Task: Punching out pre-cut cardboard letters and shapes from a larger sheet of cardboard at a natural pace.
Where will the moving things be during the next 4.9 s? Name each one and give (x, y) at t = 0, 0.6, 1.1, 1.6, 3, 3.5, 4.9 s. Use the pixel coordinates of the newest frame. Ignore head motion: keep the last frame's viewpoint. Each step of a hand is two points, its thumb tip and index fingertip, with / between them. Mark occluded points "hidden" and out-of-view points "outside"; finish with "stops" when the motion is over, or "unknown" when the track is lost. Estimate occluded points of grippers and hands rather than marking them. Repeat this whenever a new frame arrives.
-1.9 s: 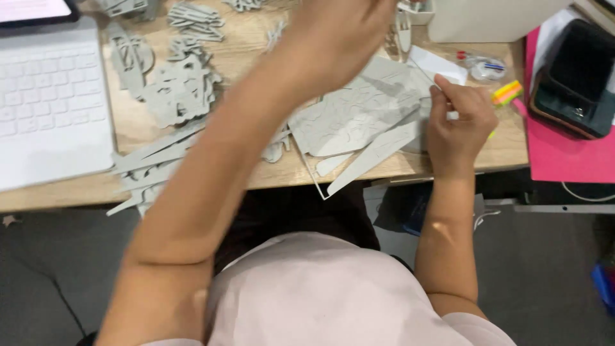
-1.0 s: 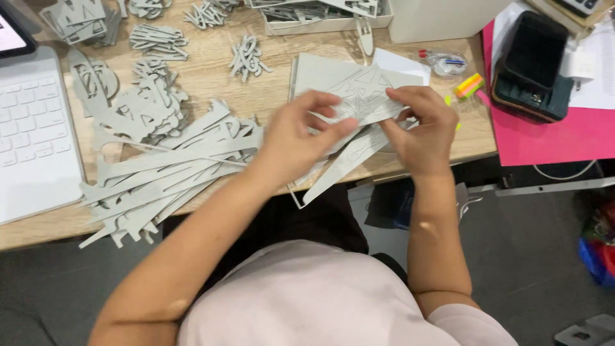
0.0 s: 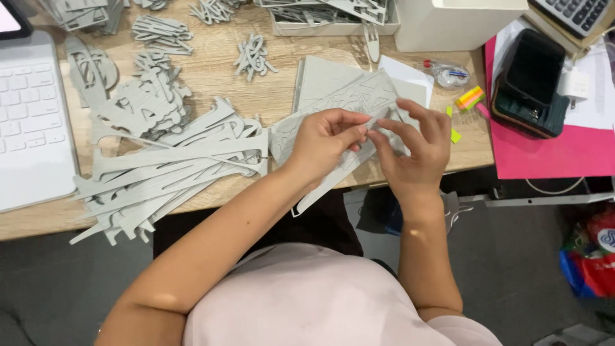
pre-cut grey cardboard sheet: (338, 113) (333, 117) (332, 118) (320, 130) (336, 123) (349, 128) (338, 125)
small thin grey cardboard letter: (373, 123) (373, 126) (415, 123) (298, 99) hidden hidden hidden
left hand: (365, 131)/(368, 119) (368, 134)/(372, 116) (356, 132)/(375, 128) (365, 148)/(371, 147) (370, 157)/(381, 142) (344, 130)/(354, 104) (366, 173)/(380, 139)
right hand: (371, 127)/(381, 122) (379, 130)/(386, 125) (447, 95)/(444, 104) (305, 114)/(305, 112) outside (414, 111)/(406, 90) (371, 168)/(381, 158)

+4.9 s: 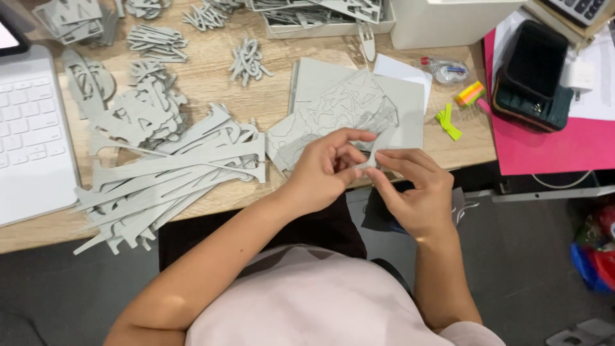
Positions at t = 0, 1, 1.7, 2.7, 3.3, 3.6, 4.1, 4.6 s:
pre-cut grey cardboard sheet: (332, 127) (319, 128) (316, 129) (320, 129) (313, 125) (310, 125) (282, 131) (282, 131)
small narrow grey cardboard letter: (370, 159) (389, 143) (372, 150) (371, 150) (345, 141) (326, 125) (299, 105) (284, 31)
left hand: (362, 174)/(374, 139) (346, 168)/(375, 145) (352, 157)/(368, 143) (357, 161)/(364, 149) (344, 142)/(347, 136) (324, 133)/(325, 127) (292, 112)/(300, 112) (275, 34)/(278, 41)
right hand: (366, 169)/(376, 158) (430, 116)/(422, 124) (402, 144)/(401, 143) (395, 138)/(398, 140) (350, 150)/(337, 152) (334, 128)/(327, 124) (303, 107)/(303, 103) (292, 39)/(288, 41)

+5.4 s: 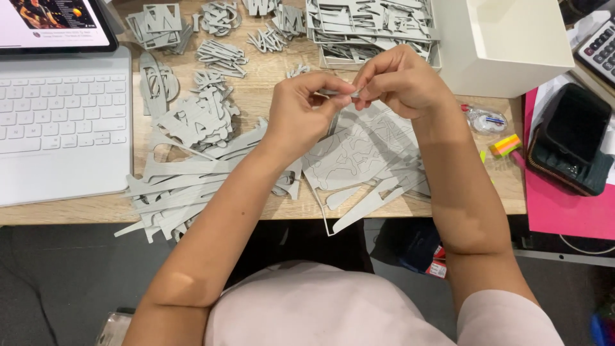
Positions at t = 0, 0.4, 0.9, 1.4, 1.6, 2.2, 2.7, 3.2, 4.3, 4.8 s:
small narrow grey cardboard letter: (348, 94) (351, 107) (352, 110) (339, 77) (341, 69) (330, 73) (329, 78) (329, 80) (320, 68) (321, 71)
left hand: (350, 97)/(355, 91) (354, 108)/(355, 105) (360, 116)/(363, 112) (323, 86)/(334, 63) (327, 82)/(322, 55) (327, 77)/(324, 59) (326, 80)/(332, 64) (325, 83)/(333, 71) (312, 71)/(317, 55) (319, 74)/(316, 57)
right hand: (363, 95)/(355, 90) (367, 112)/(358, 107) (367, 111)/(358, 109) (415, 3)/(412, 8) (401, 25)/(380, 18) (331, 74)/(333, 74) (330, 80)/(331, 80) (335, 87)/(337, 87) (329, 72)/(325, 68) (323, 77)/(323, 71)

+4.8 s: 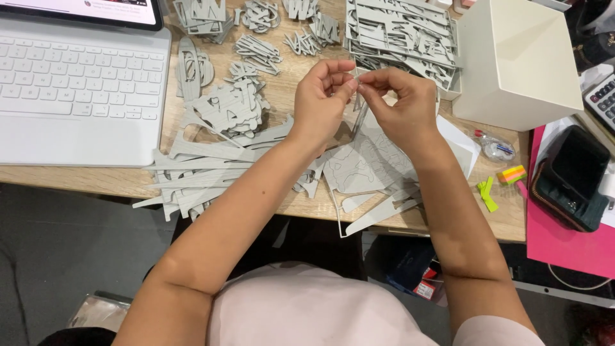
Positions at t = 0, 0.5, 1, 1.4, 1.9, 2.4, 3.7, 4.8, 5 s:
left hand: (354, 82)/(354, 65) (355, 89)/(360, 73) (356, 83)/(358, 75) (342, 78)/(344, 64) (343, 74)/(348, 63) (350, 75)/(346, 65) (310, 145)/(307, 98) (245, 134)/(240, 101) (249, 135)/(238, 94)
right hand: (359, 85)/(361, 79) (362, 90)/(359, 91) (362, 88)/(354, 88) (388, 67)/(385, 72) (417, 50)/(417, 28) (369, 84)/(373, 76) (384, 71)/(389, 66) outside/(294, 3) (386, 72)/(380, 60)

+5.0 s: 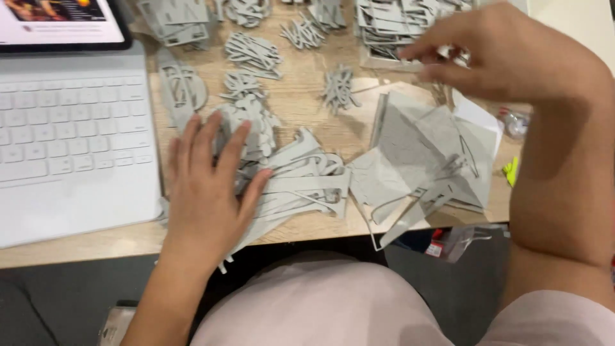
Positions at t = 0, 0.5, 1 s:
pre-cut grey cardboard sheet: (408, 168) (408, 168) (435, 171)
left hand: (268, 171)/(247, 125) (375, 195)/(367, 154) (395, 181)/(411, 158)
right hand: (419, 74)/(406, 55) (445, 208)/(442, 188) (439, 202)/(451, 176)

